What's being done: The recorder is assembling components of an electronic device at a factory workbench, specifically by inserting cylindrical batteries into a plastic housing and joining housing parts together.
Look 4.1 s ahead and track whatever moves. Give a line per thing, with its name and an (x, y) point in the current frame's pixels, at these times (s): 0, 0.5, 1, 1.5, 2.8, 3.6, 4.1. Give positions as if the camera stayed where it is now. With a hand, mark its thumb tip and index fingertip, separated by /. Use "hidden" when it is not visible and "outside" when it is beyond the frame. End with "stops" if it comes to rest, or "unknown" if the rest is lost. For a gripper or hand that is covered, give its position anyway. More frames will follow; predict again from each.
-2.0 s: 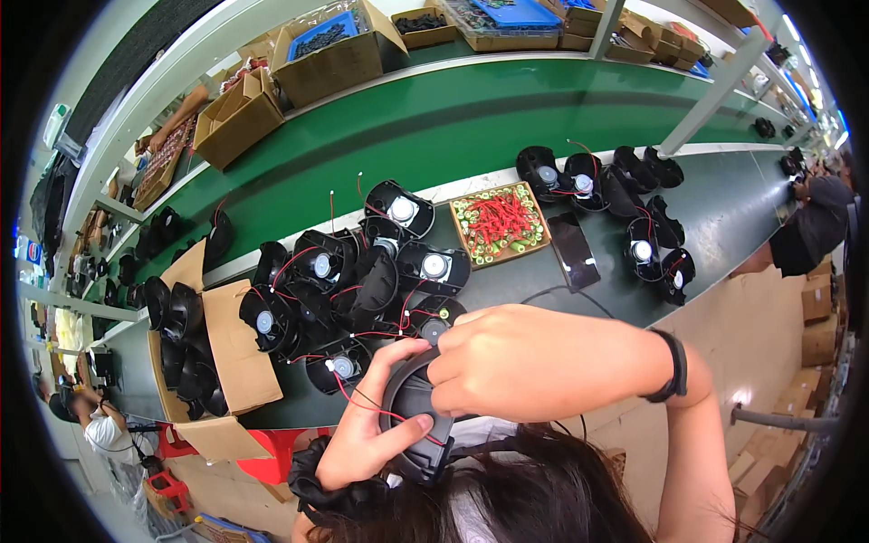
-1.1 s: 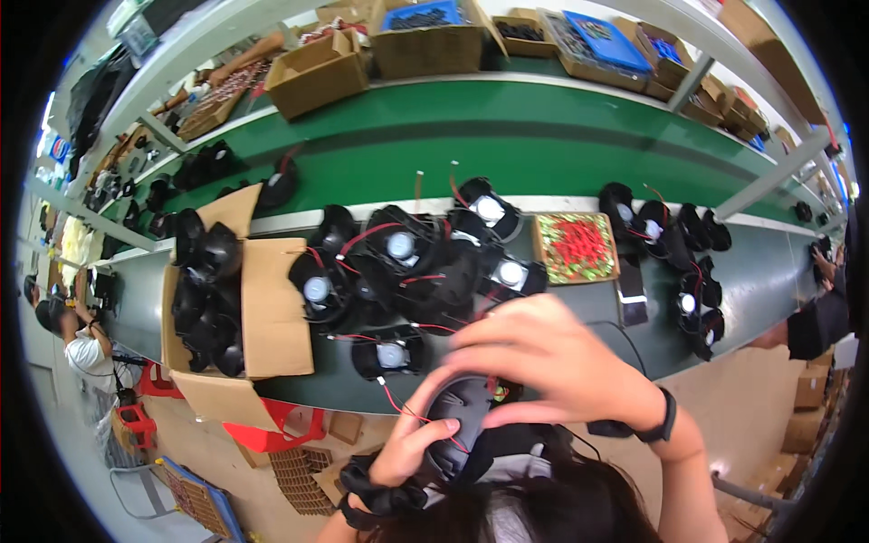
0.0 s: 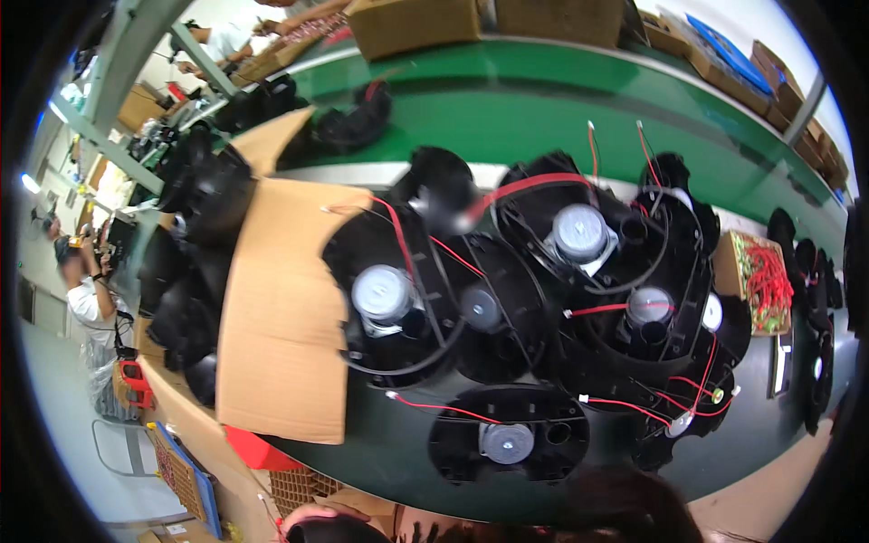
black housing half with speaker and wires: (333, 532) (372, 542) outside (597, 514) (596, 518) (586, 519) (583, 529)
green battery with red lead: outside outside (552, 537) hidden (625, 493) (612, 491) (603, 499)
left hand: outside/(347, 507) outside/(369, 503) outside/(521, 499) (588, 514)/(611, 472) (579, 532)/(606, 529) (560, 535)/(596, 525) outside/(582, 532)
right hand: (485, 485)/(479, 482) (503, 489)/(498, 484) (569, 499)/(563, 491) (644, 523)/(655, 518) (623, 505)/(633, 499) (608, 506)/(617, 502) (598, 515)/(599, 507)

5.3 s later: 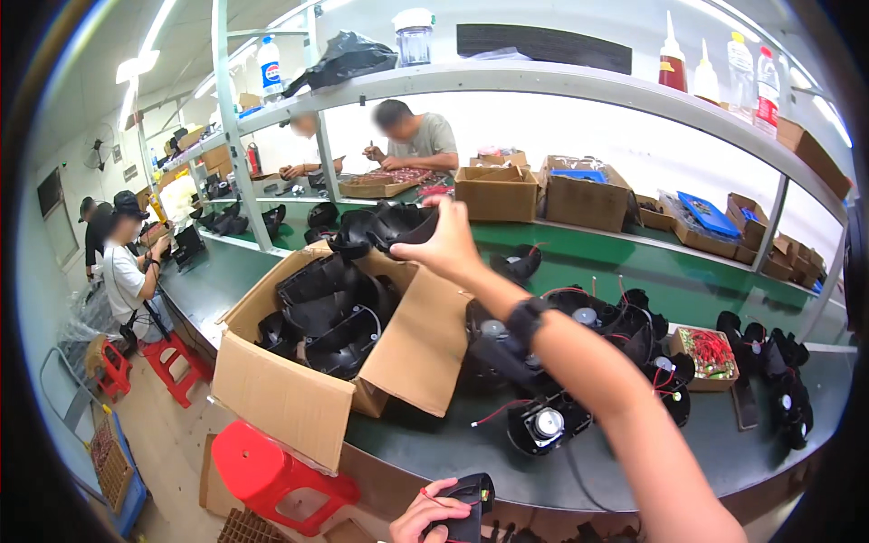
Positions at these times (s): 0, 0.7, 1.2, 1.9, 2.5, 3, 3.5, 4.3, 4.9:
black housing half with speaker and wires: (462, 506) (661, 488) (676, 464) (686, 459) (689, 455) (689, 449) stops
plain black housing half: (405, 228) (697, 483) (699, 483) (698, 480) (701, 477) (699, 471) (699, 471) (702, 471) (701, 463)
green battery with red lead: (485, 494) (698, 464) (703, 443) hidden hidden hidden hidden hidden hidden
left hand: (450, 533)/(464, 514) (665, 485)/(683, 472) (680, 461)/(695, 451) (683, 464)/(698, 455) (683, 453)/(703, 445) (686, 442)/(708, 432) (685, 444)/(707, 435) (685, 449)/(703, 441) (690, 445)/(705, 438)
right hand: (399, 254)/(430, 207) (685, 515)/(707, 483) (712, 493)/(729, 447) (721, 474)/(717, 442) (724, 466)/(722, 435) (726, 455)/(725, 425) (722, 460)/(723, 425) (726, 460)/(722, 428) (733, 454)/(735, 433)

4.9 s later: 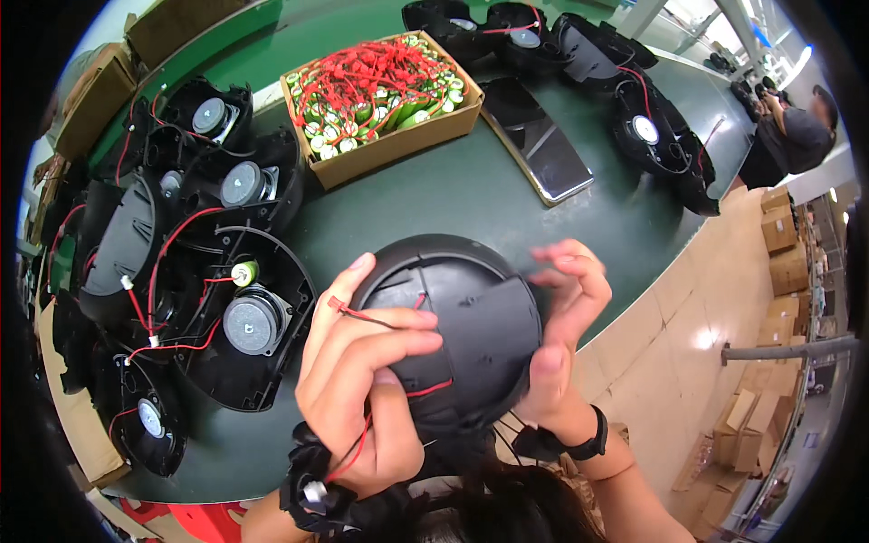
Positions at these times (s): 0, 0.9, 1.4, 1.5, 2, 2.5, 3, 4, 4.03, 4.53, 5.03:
black housing half with speaker and wires: (401, 333) outside (295, 27) (312, 20) (340, 2) stops
plain black housing half: (482, 339) outside (329, 23) (350, 16) outside stops
black housing half with speaker and wires: (95, 132) (95, 132) (95, 132) (95, 132) (105, 123) (127, 54) (470, 321) (424, 316) (425, 315) (432, 306) (397, 343)
left hand: (382, 373)/(425, 343) (228, 479)/(222, 479) (241, 482)/(237, 483) (243, 480)/(239, 479) (241, 473)/(231, 471) (229, 468)/(220, 465) (188, 486)/(158, 480) (483, 422)/(458, 366) (484, 422)/(461, 367) (481, 423)/(466, 383) (400, 415)/(417, 403)
right hand: (549, 362)/(552, 255) outside (299, 45)/outside (313, 39)/outside (154, 88)/(143, 94) (173, 42)/(173, 30) (504, 283)/(523, 275) (536, 409)/(530, 386) (537, 409)/(519, 385) (505, 444)/(472, 412) (457, 117)/(449, 104)

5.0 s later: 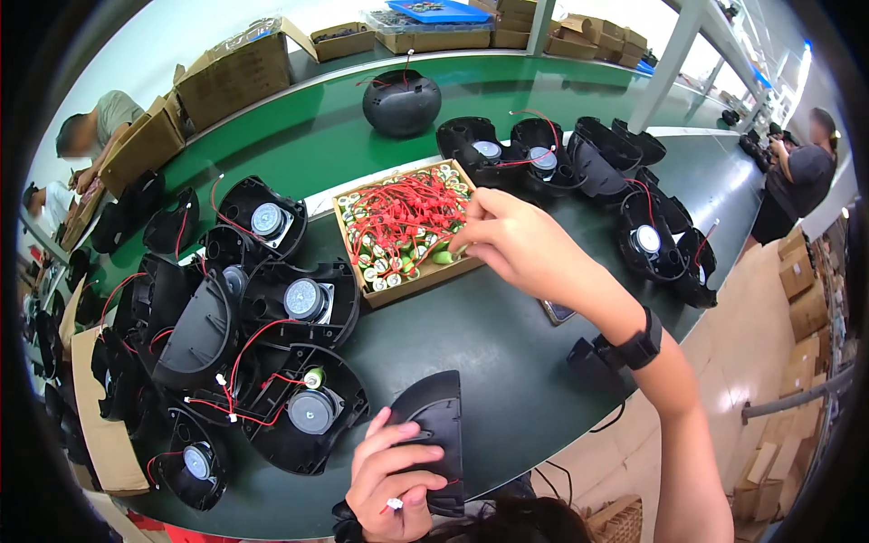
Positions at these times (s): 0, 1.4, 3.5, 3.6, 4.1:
green battery with red lead: (445, 257) (493, 402) (478, 415) stops
left hand: (430, 482)/(439, 476) (423, 471)/(432, 470) (453, 484)/(447, 488) (457, 485)/(448, 489) (465, 474)/(455, 480)
right hand: (478, 255)/(471, 244) (522, 395)/(526, 391) (492, 423)/(495, 413) (489, 424)/(492, 412) (489, 420)/(490, 399)

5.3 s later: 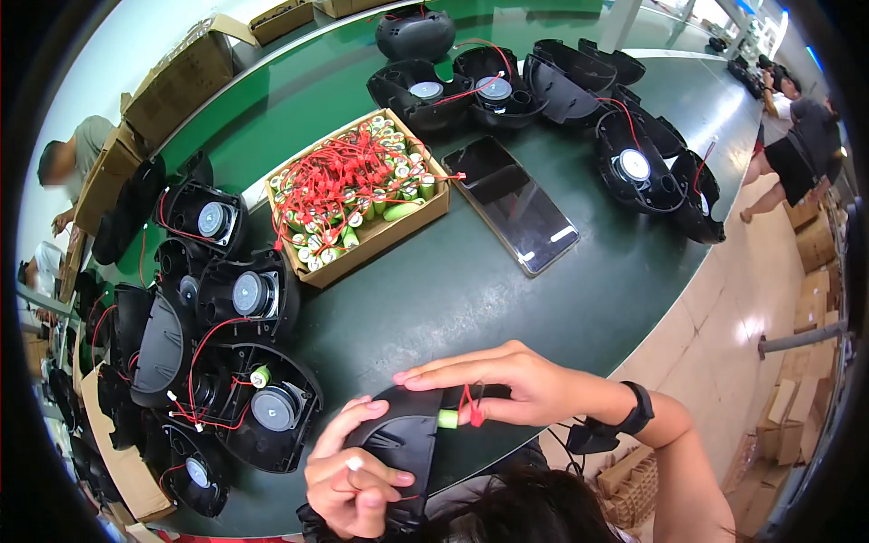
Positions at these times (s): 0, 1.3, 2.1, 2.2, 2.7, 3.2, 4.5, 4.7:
black housing half with speaker and wires: (401, 448) (414, 431) (418, 441) (422, 438) (418, 426) (410, 429) (414, 413) (419, 404)
plain black housing half: (573, 65) (573, 65) (573, 65) (573, 65) (573, 65) (569, 51) (499, 383) (496, 396)
green battery with red lead: (448, 418) hidden hidden hidden (446, 397) (441, 397) (440, 370) hidden
left hand: (383, 493)/(394, 494) (434, 475)/(429, 477) (424, 480)/(426, 473) (425, 478)/(426, 470) (397, 466)/(413, 466) (395, 466)/(414, 461) (407, 439)/(420, 445) (415, 439)/(426, 441)
right hand: (461, 427)/(408, 377) (464, 416)/(441, 388) (454, 409)/(418, 379) (457, 408)/(423, 368) (584, 47)/(596, 45) (605, 47)/(615, 47) (499, 460)/(504, 310) (494, 472)/(500, 332)

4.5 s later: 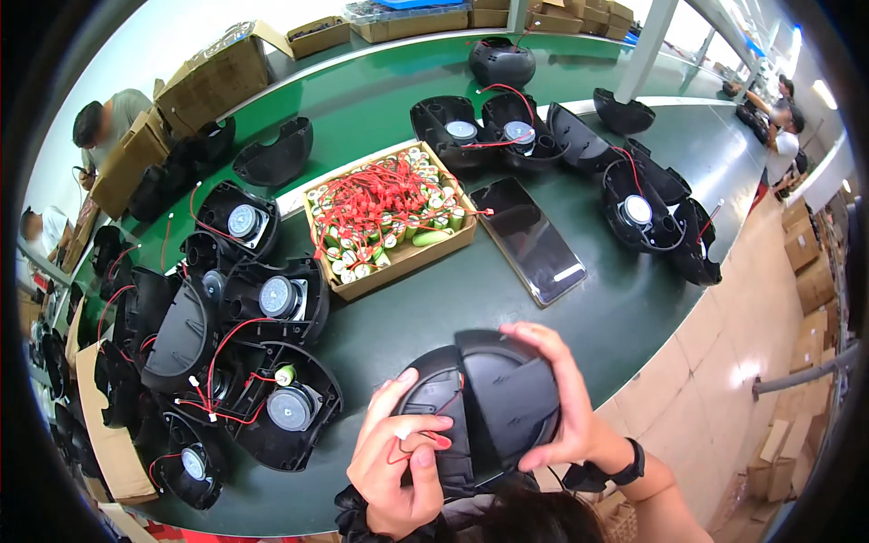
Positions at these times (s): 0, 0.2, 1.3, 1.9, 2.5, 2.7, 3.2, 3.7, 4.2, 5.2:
black housing half with speaker and wires: (434, 418) (437, 413) (442, 424) (438, 420) (440, 435) (443, 434) (452, 435) (468, 390) (387, 24) (434, 75)
plain black housing half: (511, 398) (507, 411) (511, 418) (508, 417) (510, 432) (508, 430) (512, 440) (519, 388) (433, 28) (467, 73)
left hand: (429, 440)/(435, 450) (437, 439)/(441, 447) (447, 444)/(440, 454) (440, 443)/(446, 458) (439, 451)/(441, 473) (426, 449)/(434, 469) (441, 457)/(445, 466) (411, 494)/(390, 454) (272, 523)/(269, 517) (308, 529)/(291, 511)
right hand: (506, 468)/(521, 332) (502, 479)/(516, 351) (501, 482)/(519, 357) (503, 489)/(511, 356) (521, 377)/(450, 358) (524, 381)/(452, 360) (498, 362)/(435, 380) (530, 297)/(468, 308) outside/(454, 6) (456, 31)/(469, 35)

